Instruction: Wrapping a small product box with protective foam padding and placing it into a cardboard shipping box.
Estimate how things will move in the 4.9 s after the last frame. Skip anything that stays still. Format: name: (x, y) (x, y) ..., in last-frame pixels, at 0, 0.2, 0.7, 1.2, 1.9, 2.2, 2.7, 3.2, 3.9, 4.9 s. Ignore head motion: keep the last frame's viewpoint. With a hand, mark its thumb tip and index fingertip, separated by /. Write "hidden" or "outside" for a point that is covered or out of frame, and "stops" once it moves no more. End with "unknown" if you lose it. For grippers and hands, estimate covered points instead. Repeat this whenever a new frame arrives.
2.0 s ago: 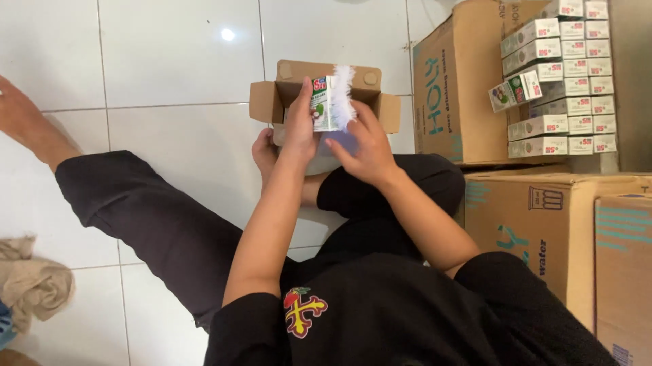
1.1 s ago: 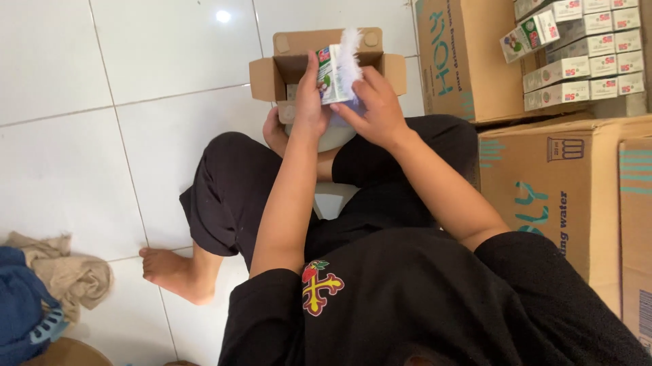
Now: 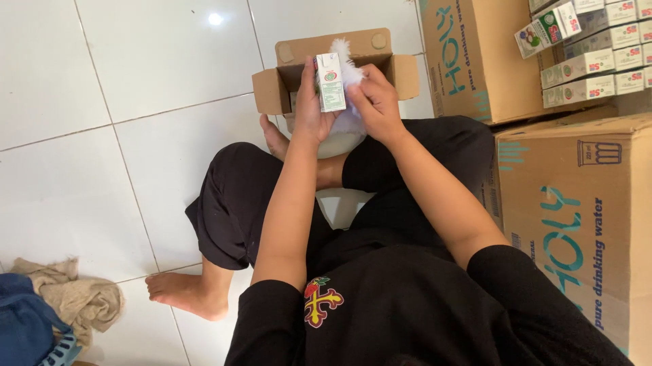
fluffy white padding cloth: (348, 79) (348, 77) (341, 88) (337, 71) (344, 64) (336, 80) (338, 69) (330, 71) (332, 71) (336, 61)
left hand: (310, 58)/(333, 63) (310, 59)/(332, 63) (300, 60)/(326, 56) (302, 58)/(329, 54) (309, 58)/(336, 63) (307, 57)/(339, 52) (308, 57)/(337, 56) (301, 62)/(326, 56) (298, 63)/(327, 59) (303, 57)/(336, 58)
right hand: (351, 86)/(354, 102) (348, 84)/(350, 99) (338, 79)/(343, 89) (345, 72)/(328, 61) (363, 71)/(342, 61) (356, 96)/(330, 92) (353, 88)/(331, 75) (355, 97)/(324, 79) (345, 96)/(338, 97) (356, 81)/(343, 69)

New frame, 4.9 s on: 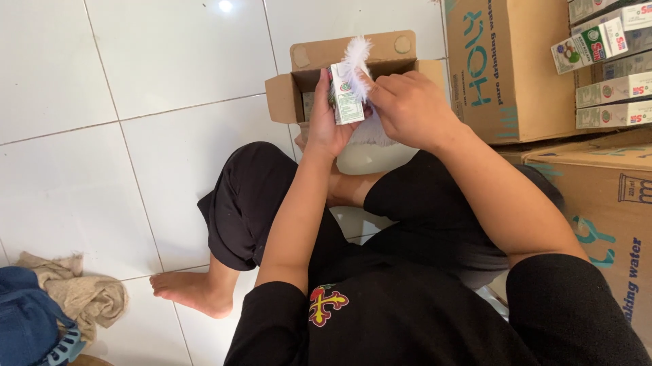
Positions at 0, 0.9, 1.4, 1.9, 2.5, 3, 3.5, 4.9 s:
fluffy white padding cloth: (360, 77) (353, 77) (354, 77) (350, 74) (348, 81) (352, 82) (361, 81) (358, 98)
left hand: (324, 70)/(359, 71) (324, 68)/(351, 64) (324, 70)/(350, 65) (324, 68)/(352, 65) (321, 68)/(353, 66) (324, 67)/(356, 68) (324, 67)/(356, 62) (322, 65)/(353, 53)
right hand: (379, 98)/(366, 86) (370, 107)/(352, 91) (369, 105)/(351, 83) (375, 98)/(344, 84) (372, 104)/(342, 94) (380, 107)/(346, 97) (383, 109)/(355, 94) (392, 101)/(371, 112)

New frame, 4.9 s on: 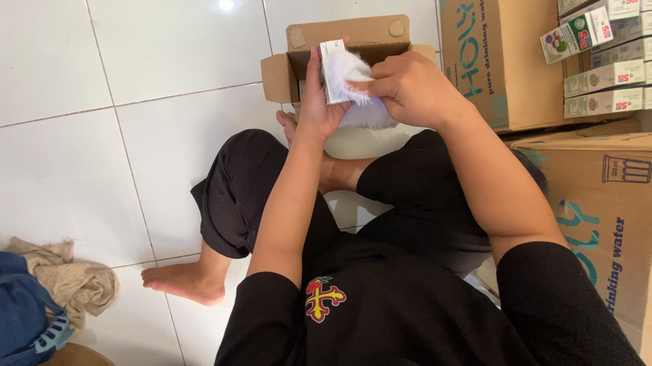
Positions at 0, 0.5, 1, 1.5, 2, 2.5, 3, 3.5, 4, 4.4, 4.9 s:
fluffy white padding cloth: (350, 81) (348, 85) (343, 85) (346, 82) (346, 67) (352, 73) (352, 74) (359, 66) stops
right hand: (384, 85)/(363, 95) (379, 93)/(361, 101) (371, 99)/(366, 109) (373, 95)/(341, 92) (370, 92)/(347, 84) (375, 89)/(363, 93) (382, 90)/(344, 79) (382, 75)/(377, 83) (378, 73)/(372, 77) (389, 65)/(358, 50) (382, 61)/(356, 56)

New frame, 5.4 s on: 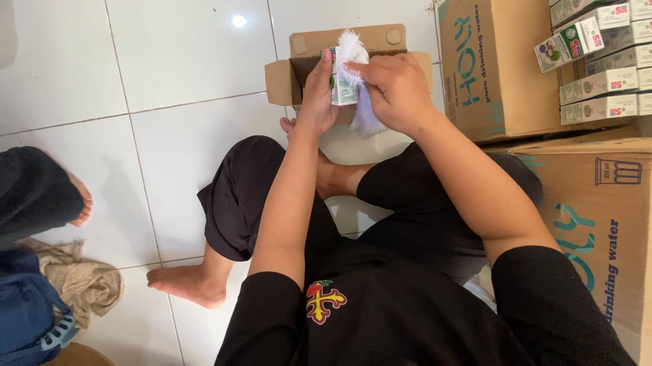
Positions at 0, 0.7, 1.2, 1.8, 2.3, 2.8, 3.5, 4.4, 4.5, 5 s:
fluffy white padding cloth: (356, 69) (365, 72) (348, 58) (350, 66) (352, 69) (349, 70) (354, 71) (353, 71) (354, 73) (349, 69)
right hand: (372, 76)/(347, 69) (373, 68)/(377, 79) (359, 67)/(345, 58) (372, 61)/(350, 61) (362, 62)/(356, 53) (363, 62)/(355, 54) (358, 64)/(358, 51) (359, 70)/(359, 56) (360, 67)/(361, 59) (354, 70)/(354, 61)

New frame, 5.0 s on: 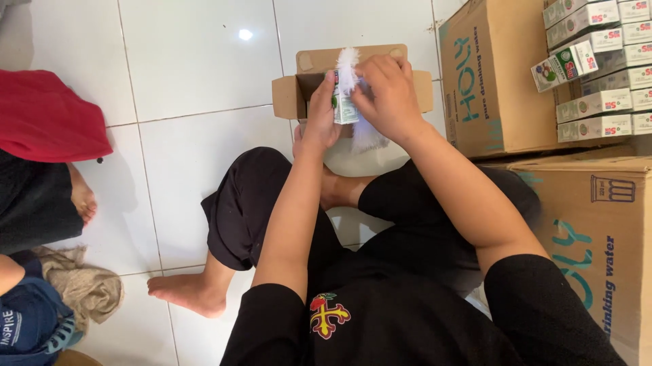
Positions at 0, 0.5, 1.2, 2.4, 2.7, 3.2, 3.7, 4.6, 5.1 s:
small white and green product box: (344, 98) (346, 96) (344, 92) (331, 91) (328, 89) hidden hidden (332, 88) (330, 90)
fluffy white padding cloth: (352, 85) (360, 85) (355, 84) (328, 91) (339, 83) (330, 89) (328, 86) (325, 97) (333, 88)
left hand: (331, 72)/(350, 77) (330, 72)/(350, 76) (322, 79)/(347, 72) (310, 71)/(347, 69) (307, 68)/(340, 65) (293, 75)/(329, 67) (317, 66)/(348, 70) (310, 62)/(336, 76) (312, 61)/(339, 70)
right hand: (358, 86)/(358, 78) (364, 81)/(364, 96) (356, 90)/(346, 80) (335, 116)/(328, 97) (341, 106)/(340, 73) (333, 115)/(332, 85) (335, 110)/(326, 87) (334, 117)/(324, 96) (323, 126)/(330, 93)

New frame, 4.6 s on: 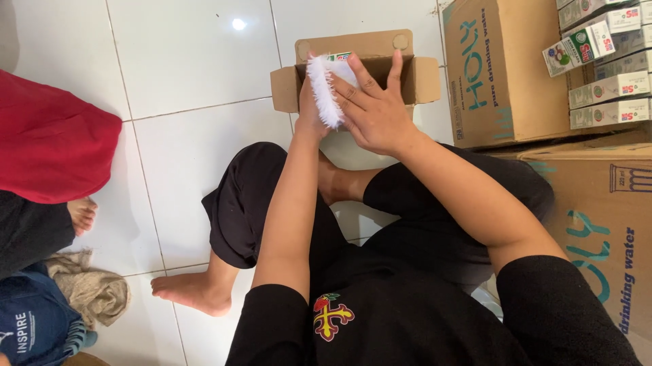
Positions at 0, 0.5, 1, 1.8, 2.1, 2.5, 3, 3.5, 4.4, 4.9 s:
fluffy white padding cloth: (328, 89) (337, 79) (345, 72) (344, 74) (327, 94) (339, 75) (346, 70) (325, 89) (331, 77) (329, 77)
left hand: (311, 52)/(338, 66) (314, 51)/(341, 60) (310, 52)/(342, 59) (311, 51)/(338, 63) (304, 53)/(340, 61) (308, 55)/(342, 55) (307, 53)/(337, 59) (301, 53)/(344, 53) (317, 51)/(347, 50) (328, 57)/(332, 70)
right hand: (338, 111)/(327, 89) (327, 120)/(333, 85) (348, 98)/(341, 64) (345, 102)/(338, 65) (336, 120)/(327, 102) (342, 107)/(334, 70) (347, 94)/(338, 59) (333, 115)/(324, 89) (335, 108)/(328, 68) (335, 107)/(326, 73)

